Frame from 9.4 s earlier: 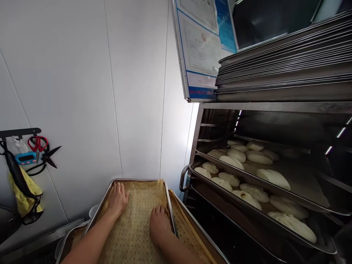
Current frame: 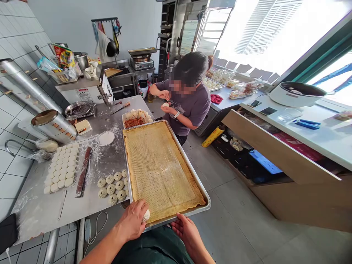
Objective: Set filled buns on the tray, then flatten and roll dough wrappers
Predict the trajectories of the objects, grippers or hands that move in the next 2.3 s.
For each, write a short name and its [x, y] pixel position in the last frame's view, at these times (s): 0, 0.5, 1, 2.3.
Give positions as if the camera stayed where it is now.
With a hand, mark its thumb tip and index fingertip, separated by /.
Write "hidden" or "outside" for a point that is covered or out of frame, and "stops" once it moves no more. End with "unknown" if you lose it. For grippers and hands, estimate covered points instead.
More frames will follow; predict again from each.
pleated filled bun: [113, 199] [112, 198] [115, 202] [165, 208]
left hand: [143, 224]/[151, 210] [115, 201]/[114, 193] [115, 203]/[111, 197] [159, 215]/[177, 202]

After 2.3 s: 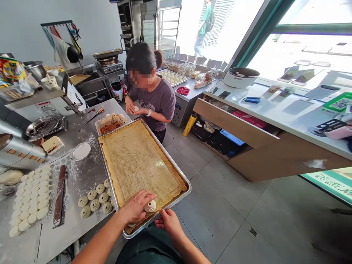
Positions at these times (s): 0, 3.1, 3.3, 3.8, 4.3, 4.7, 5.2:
pleated filled bun: hidden hidden [147, 205] [167, 195] stops
pleated filled bun: hidden [150, 193] [175, 187] [175, 187] [178, 189] [178, 184] [178, 184]
right hand: [158, 208]/[159, 211] [143, 204]/[140, 191] [176, 192]/[169, 185] [180, 187]/[175, 185] [183, 191]/[177, 186] [192, 178]/[183, 174] [169, 199]/[163, 193]

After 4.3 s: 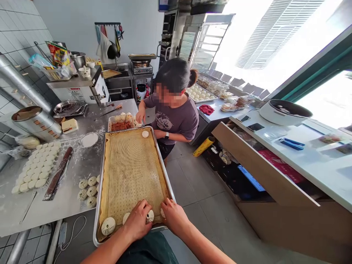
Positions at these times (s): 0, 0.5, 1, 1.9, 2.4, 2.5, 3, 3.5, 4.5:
pleated filled bun: hidden hidden hidden [86, 181] [63, 192] [53, 196] [44, 214] [111, 197] [111, 197]
pleated filled bun: hidden hidden hidden hidden hidden hidden [79, 200] [158, 191] [149, 186]
left hand: [150, 224]/[154, 211] [149, 221]/[152, 213] [122, 211]/[130, 207] [84, 181]/[85, 174] [57, 182]/[62, 185] [49, 189]/[53, 191] [41, 208]/[44, 203] [106, 200]/[112, 187] [86, 192]/[83, 184]
right hand: [166, 219]/[162, 211] [180, 210]/[173, 201] [148, 222]/[144, 212] [65, 212]/[61, 207] [68, 189]/[68, 188] [69, 188]/[70, 188] [62, 202]/[67, 196] [151, 190]/[149, 185] [134, 182]/[133, 176]

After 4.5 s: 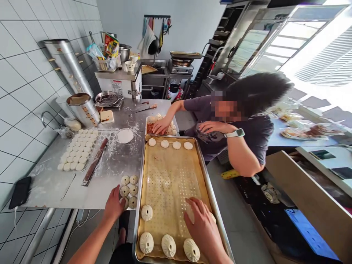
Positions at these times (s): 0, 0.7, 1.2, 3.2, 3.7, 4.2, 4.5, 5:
pleated filled bun: [191, 213] [208, 218] stops
pleated filled bun: [124, 202] [111, 187] [93, 199] [167, 215] stops
pleated filled bun: hidden [121, 178] [120, 187] [188, 218] stops
pleated filled bun: hidden hidden hidden [124, 203] [90, 213] [100, 199] [146, 191] [151, 187]
pleated filled bun: [133, 202] [133, 202] [133, 202] [133, 202] [132, 199] [149, 210] [164, 221] [202, 200]
left hand: [123, 197]/[120, 186] [109, 182]/[111, 181] [96, 196]/[96, 192] [122, 208]/[127, 197] [94, 205]/[96, 209] [102, 199]/[103, 189] [143, 194]/[150, 185] [152, 191]/[155, 180]
right hand: [186, 211]/[184, 201] [118, 179]/[118, 175] [109, 191]/[114, 182] [120, 219]/[116, 210] [125, 196]/[130, 191] unknown

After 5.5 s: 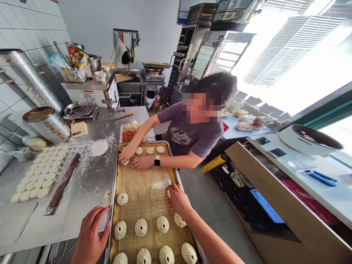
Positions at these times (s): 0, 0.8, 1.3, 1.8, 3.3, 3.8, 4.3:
pleated filled bun: [108, 195] [95, 196] [108, 200] [127, 206] [139, 195] stops
pleated filled bun: hidden [110, 204] hidden hidden [115, 243] [144, 207] [154, 193]
left hand: [107, 222]/[108, 208] [89, 188]/[94, 191] unknown
right hand: [175, 198]/[168, 191] [92, 221]/[95, 208] unknown

